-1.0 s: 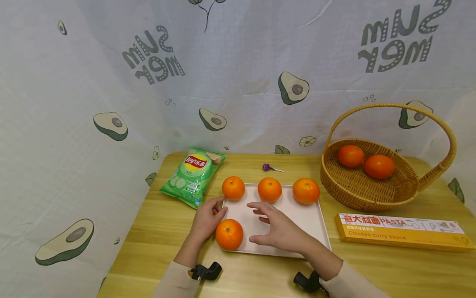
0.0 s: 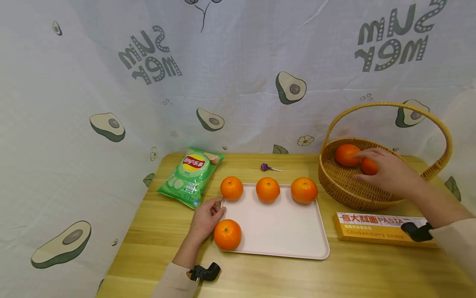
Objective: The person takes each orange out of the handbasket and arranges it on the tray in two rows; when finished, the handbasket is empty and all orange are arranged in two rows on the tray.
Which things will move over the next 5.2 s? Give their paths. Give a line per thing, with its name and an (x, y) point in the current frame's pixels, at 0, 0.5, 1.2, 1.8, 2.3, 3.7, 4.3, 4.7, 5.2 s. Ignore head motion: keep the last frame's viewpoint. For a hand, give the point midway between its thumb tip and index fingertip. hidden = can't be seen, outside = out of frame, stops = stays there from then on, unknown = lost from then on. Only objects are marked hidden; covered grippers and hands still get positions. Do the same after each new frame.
orange: (370, 166) (375, 165) (373, 164) (373, 164) (372, 165) (366, 165) (356, 162) (343, 165) (313, 180)
right hand: (364, 169) (381, 166) (382, 166) (383, 166) (384, 166) (377, 165) (367, 163) (356, 165) (329, 178)

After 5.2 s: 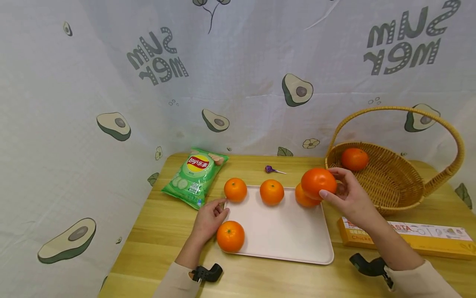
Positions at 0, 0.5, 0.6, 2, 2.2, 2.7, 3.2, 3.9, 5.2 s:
orange: (319, 184) (299, 196) (297, 198) (277, 221) (276, 228) (271, 238) stops
right hand: (335, 182) (312, 192) (310, 193) (284, 223) (283, 230) (277, 241) (277, 242) (278, 242) (355, 163)

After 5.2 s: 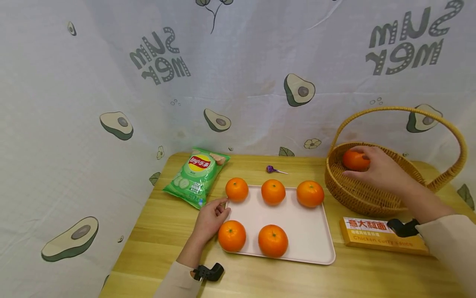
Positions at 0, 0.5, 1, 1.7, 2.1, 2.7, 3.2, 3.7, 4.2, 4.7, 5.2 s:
orange: (356, 160) (356, 160) (355, 159) (355, 159) (356, 159) (355, 159) (356, 159) (356, 156) (350, 165) (330, 189) (318, 219)
right hand: (357, 163) (373, 150) (376, 153) (373, 154) (370, 154) (368, 156) (368, 155) (368, 154) (359, 165) (341, 190) (328, 221)

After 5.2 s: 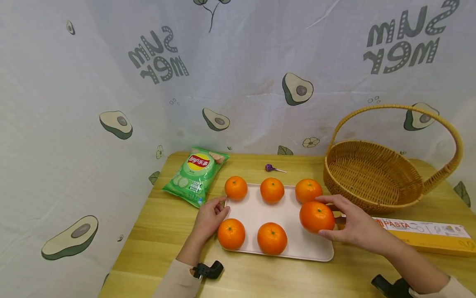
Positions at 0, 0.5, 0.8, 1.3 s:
orange: (317, 217) (317, 238) (317, 242) (317, 242)
right hand: (326, 218) (326, 241) (326, 244) (326, 245)

